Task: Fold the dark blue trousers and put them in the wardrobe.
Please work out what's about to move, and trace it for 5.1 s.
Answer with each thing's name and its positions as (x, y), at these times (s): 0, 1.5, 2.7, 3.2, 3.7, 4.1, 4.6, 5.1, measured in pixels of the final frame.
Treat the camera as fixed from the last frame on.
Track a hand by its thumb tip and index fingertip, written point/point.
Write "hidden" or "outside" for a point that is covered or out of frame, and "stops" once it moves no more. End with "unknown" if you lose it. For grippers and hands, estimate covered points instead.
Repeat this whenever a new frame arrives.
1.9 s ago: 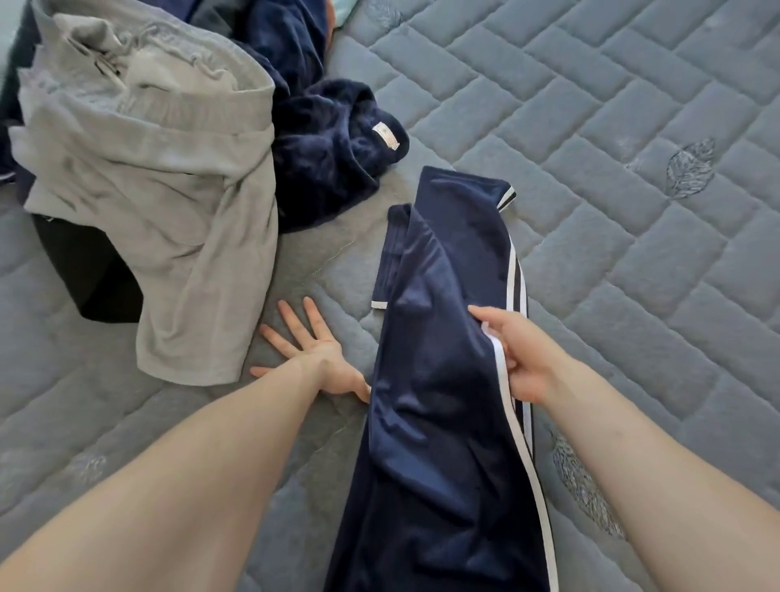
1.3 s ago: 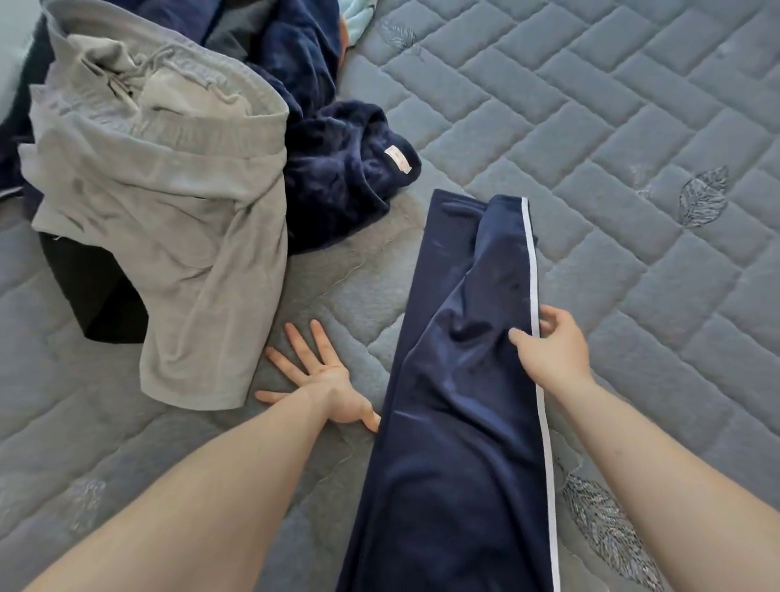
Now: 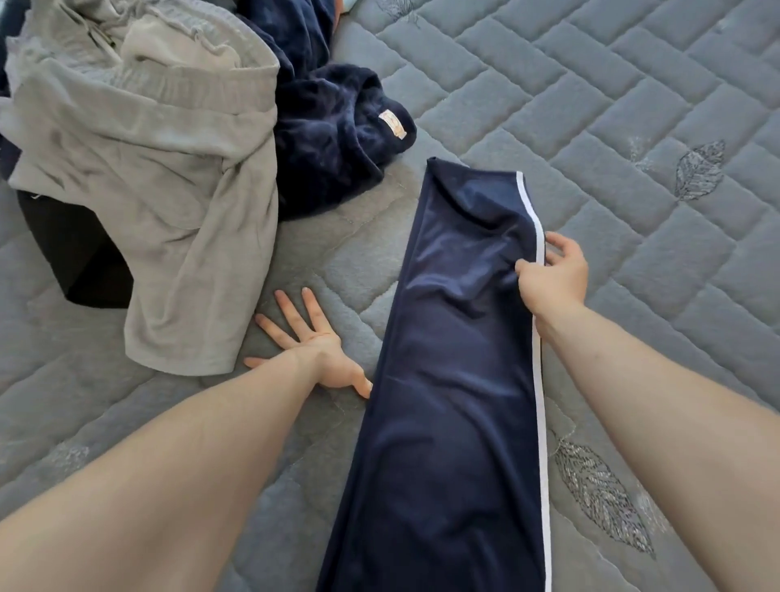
dark blue trousers with white side stripes: (453, 409) (447, 588) (480, 499) (464, 423) (446, 571) outside outside outside
left hand: (382, 395)/(294, 289) outside (402, 428)/(415, 427) (373, 587)/(316, 535) outside outside outside (349, 465)/(339, 458)
right hand: (519, 267)/(538, 238) outside (630, 482)/(570, 468) outside/(551, 581) outside outside outside (583, 510)/(588, 529)

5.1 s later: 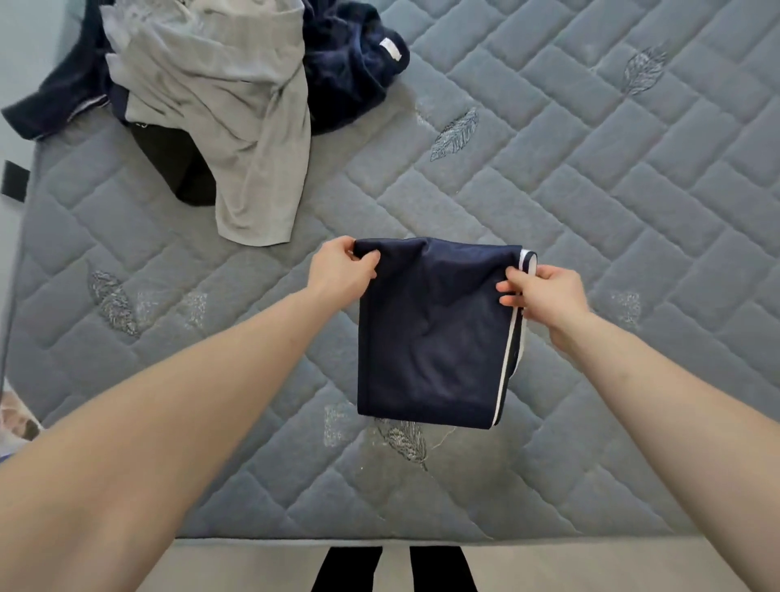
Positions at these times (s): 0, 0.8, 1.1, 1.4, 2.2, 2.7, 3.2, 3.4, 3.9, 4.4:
dark blue trousers with white side stripes: (436, 332) (441, 344) (464, 355) (461, 360) (401, 337) (384, 355) (388, 352) (393, 351) (404, 370) (409, 400)
left hand: (375, 256)/(369, 258) (437, 293)/(424, 262) (410, 335)/(407, 337) (404, 354)/(390, 344) (351, 344)/(365, 336) (404, 322)/(409, 261) (414, 307)/(409, 286) (428, 286)/(417, 289) (418, 294)/(383, 291) (381, 351)/(369, 358)
right hand: (508, 269)/(509, 275) (475, 381)/(482, 384) (537, 352)/(536, 350) (501, 370)/(521, 356) (377, 359)/(388, 301) (366, 396)/(363, 347) (391, 356)/(433, 333) (416, 356)/(427, 338) (436, 355)/(473, 357) (447, 391)/(478, 379)

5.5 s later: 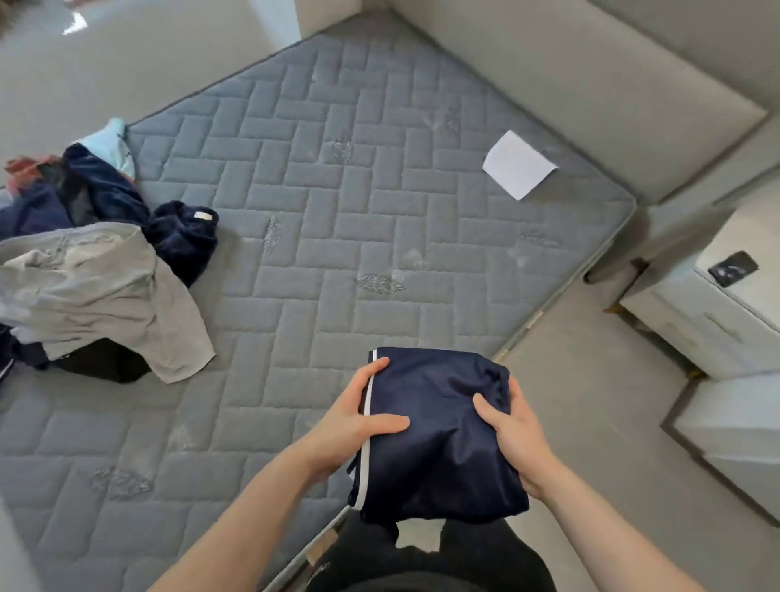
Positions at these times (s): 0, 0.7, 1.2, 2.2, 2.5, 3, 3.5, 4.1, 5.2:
dark blue trousers with white side stripes: (436, 433) outside outside hidden hidden hidden hidden hidden hidden
left hand: (406, 423)/(392, 362) outside unknown
right hand: (468, 396)/(469, 373) outside unknown

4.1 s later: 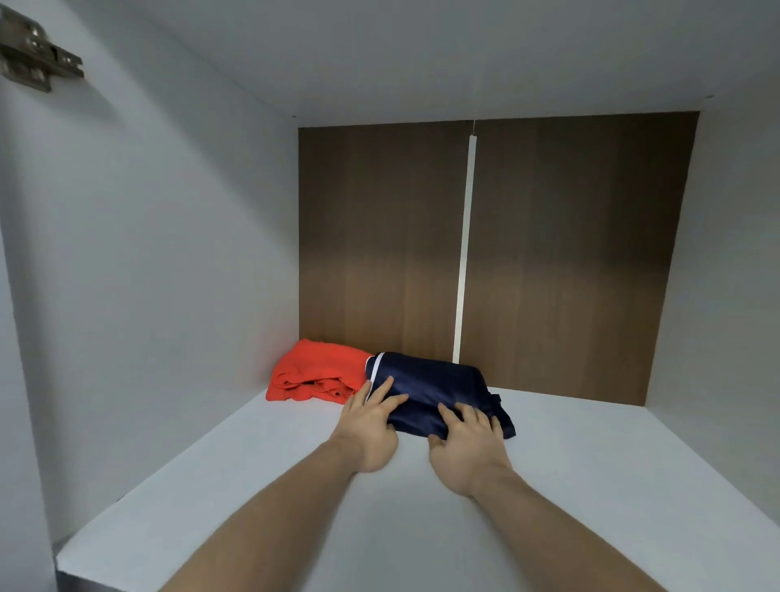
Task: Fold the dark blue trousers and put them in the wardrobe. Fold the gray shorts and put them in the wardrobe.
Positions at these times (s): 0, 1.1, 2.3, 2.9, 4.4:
dark blue trousers with white side stripes: (435, 393) (438, 386) (415, 392) outside hidden
left hand: (384, 423)/(404, 390) (394, 417)/(397, 399) (405, 385)/(404, 359) unknown
right hand: (434, 428)/(443, 398) (447, 425)/(446, 409) (443, 491)/(475, 447) unknown

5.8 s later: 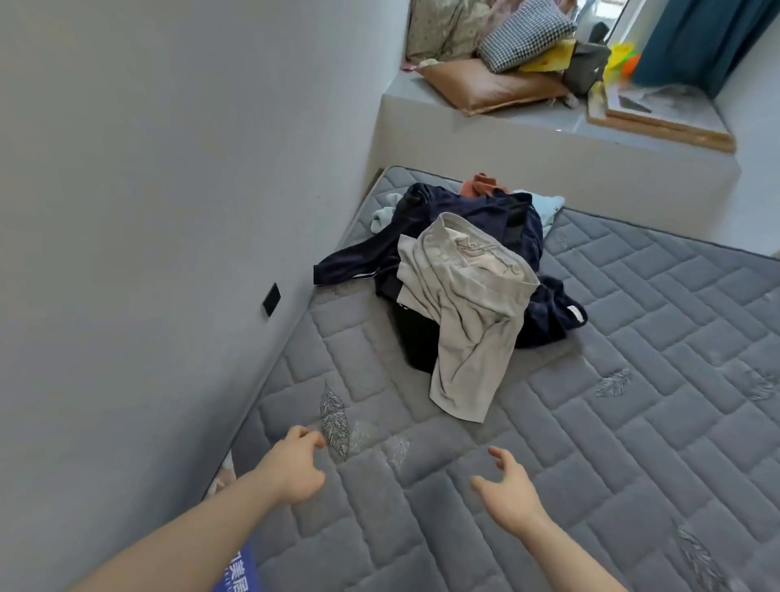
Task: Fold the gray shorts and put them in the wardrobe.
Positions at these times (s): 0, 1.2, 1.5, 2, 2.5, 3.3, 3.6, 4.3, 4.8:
gray shorts: (469, 299) (426, 327) (364, 490) outside outside outside outside outside outside
left hand: (315, 472)/(322, 444) (323, 527)/(331, 466) outside/(357, 481) outside (125, 534)/(234, 542) unknown
right hand: (473, 475)/(488, 446) (439, 472)/(433, 461) outside/(430, 583) outside unknown

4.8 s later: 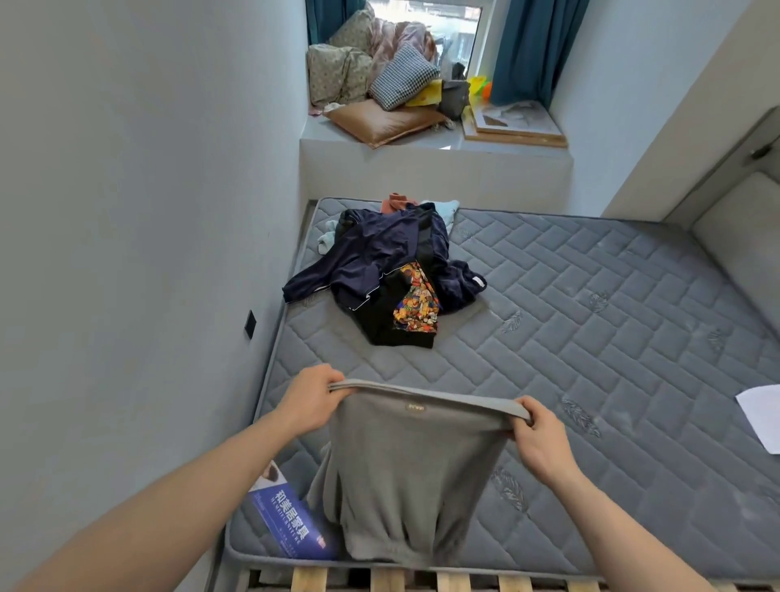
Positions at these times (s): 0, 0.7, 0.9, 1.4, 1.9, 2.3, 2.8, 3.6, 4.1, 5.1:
gray shorts: (412, 470) (413, 366) (403, 418) (402, 452) (398, 434) (401, 455) (398, 467) (404, 422) (398, 440) (414, 436)
left hand: (356, 384)/(335, 400) (370, 406)/(360, 412) (375, 474)/(366, 478) (365, 432)/(352, 414) (335, 402)/(328, 412) (285, 471)/(286, 472) (331, 430)/(318, 423) (349, 401)/(343, 390) (352, 498)/(344, 500) (383, 438)/(385, 414)
right hand: (519, 419)/(506, 417) (519, 414)/(496, 396) (503, 475)/(481, 461) (453, 456)/(456, 441) (437, 400)/(437, 403) (446, 393)/(444, 389) (400, 394)/(400, 380) (438, 374)/(452, 363) (420, 480)/(424, 470) (461, 481)/(466, 482)

